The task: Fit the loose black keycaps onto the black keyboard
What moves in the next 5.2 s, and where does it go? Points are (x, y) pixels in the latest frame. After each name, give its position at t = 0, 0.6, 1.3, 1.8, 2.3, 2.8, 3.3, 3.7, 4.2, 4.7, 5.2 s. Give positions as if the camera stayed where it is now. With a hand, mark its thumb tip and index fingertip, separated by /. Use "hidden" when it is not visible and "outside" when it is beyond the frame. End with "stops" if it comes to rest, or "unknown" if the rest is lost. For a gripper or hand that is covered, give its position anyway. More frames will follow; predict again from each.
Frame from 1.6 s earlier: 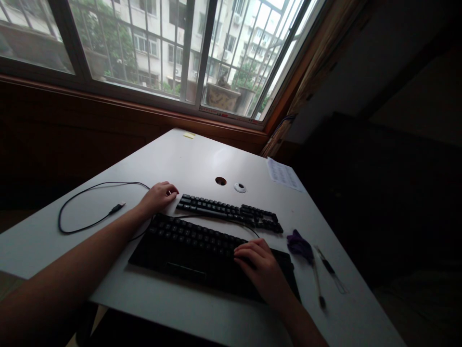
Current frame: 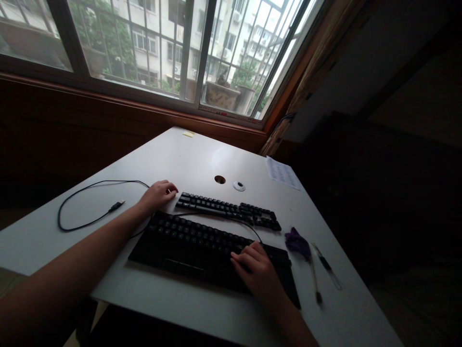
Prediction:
left hand: (175, 192)/(176, 195) (175, 193)/(176, 195) (175, 193)/(176, 195) (175, 187)/(177, 189) (204, 237)/(213, 233) (217, 267)/(233, 253) (193, 258)/(212, 247) (180, 249)/(194, 244) (157, 194)/(155, 199) (162, 199)/(160, 203) (163, 199)/(162, 203)
right hand: (235, 258)/(234, 265) (240, 258)/(234, 259) (240, 258)/(235, 261) (246, 256)/(241, 257) (268, 248)/(264, 248) (262, 246)/(259, 246) (262, 246)/(257, 246) (262, 245)/(258, 245) (254, 214)/(250, 207) (251, 209)/(245, 205) (249, 204)/(243, 200)

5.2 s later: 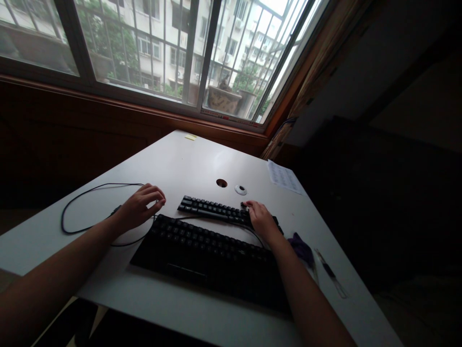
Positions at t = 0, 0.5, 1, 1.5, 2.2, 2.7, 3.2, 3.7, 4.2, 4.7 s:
black keycap: (243, 205) (243, 204) (244, 201) (245, 248) (243, 258) (243, 260) hidden hidden hidden hidden
right hand: (251, 208)/(245, 204) (248, 204)/(244, 200) (245, 202)/(242, 198) (252, 250)/(249, 245) (248, 265)/(240, 262) (249, 269)/(241, 259) (257, 272)/(251, 255) (254, 272)/(246, 259) (252, 270)/(243, 262) (251, 272)/(242, 264)

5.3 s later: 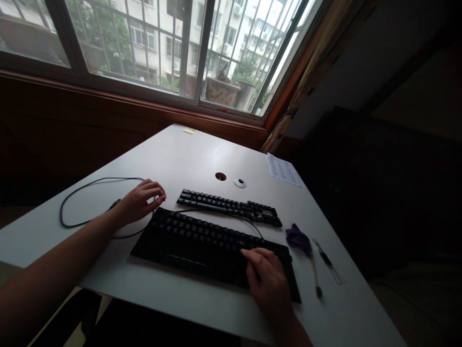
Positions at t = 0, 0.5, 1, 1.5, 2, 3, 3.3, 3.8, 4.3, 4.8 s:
right hand: (252, 262)/(243, 253) (254, 263)/(243, 255) (246, 267)/(235, 253) (246, 267)/(234, 254) (248, 264)/(240, 249) (249, 267)/(237, 253) (258, 262)/(249, 250) (292, 244)/(288, 237) (257, 200)/(255, 202) (250, 201)/(249, 201)

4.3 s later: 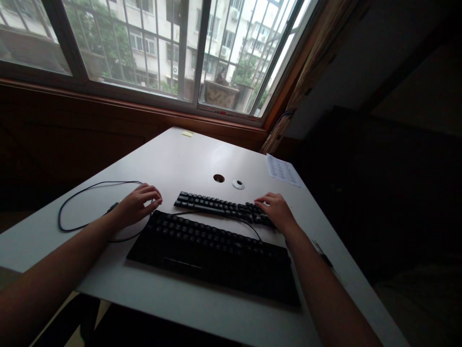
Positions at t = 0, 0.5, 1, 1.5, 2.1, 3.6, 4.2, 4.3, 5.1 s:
black keycap: (249, 204) (249, 203) (247, 202) (247, 200) (250, 216) (252, 256) stops
right hand: (256, 201)/(255, 203) (249, 202)/(248, 202) (247, 199)/(248, 200) (247, 200)/(246, 200) (251, 217)/(250, 217) (256, 257)/(254, 256) stops

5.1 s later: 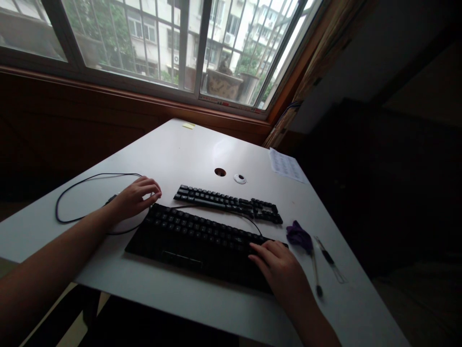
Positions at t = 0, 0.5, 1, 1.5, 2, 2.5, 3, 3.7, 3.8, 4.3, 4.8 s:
left hand: (160, 196)/(159, 199) (160, 196)/(159, 199) (160, 196)/(160, 199) (160, 197)/(160, 199) (159, 196)/(159, 199) (159, 196)/(159, 199) (162, 206)/(166, 203) (162, 219)/(172, 209) stops
right hand: (256, 253)/(251, 248) (262, 262)/(255, 254) (260, 261)/(251, 255) (259, 264)/(250, 258) (255, 264)/(251, 252) (257, 264)/(252, 253) (257, 264)/(251, 252) (257, 264)/(251, 252) (258, 264)/(251, 252) (261, 262)/(255, 251) (273, 221)/(267, 212)

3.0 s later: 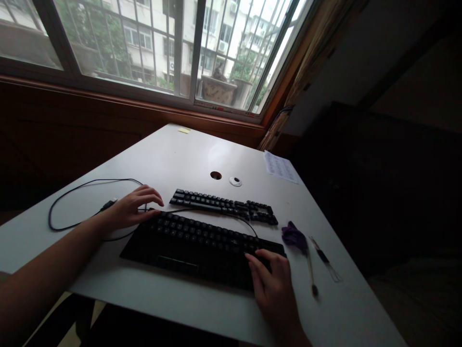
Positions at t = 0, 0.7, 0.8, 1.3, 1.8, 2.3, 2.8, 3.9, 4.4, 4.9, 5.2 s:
black keycap: hidden hidden hidden hidden hidden (252, 203) (247, 199) (251, 213) (257, 255) stops
left hand: (158, 211)/(162, 208) (158, 224)/(169, 214) stops
right hand: (254, 266)/(248, 254) (254, 266)/(248, 254) (255, 266)/(248, 254) (257, 264)/(252, 254) (269, 223)/(263, 214) (259, 206)/(253, 200) (256, 201)/(249, 196) (251, 215)/(251, 211) (260, 258)/(258, 253) stops

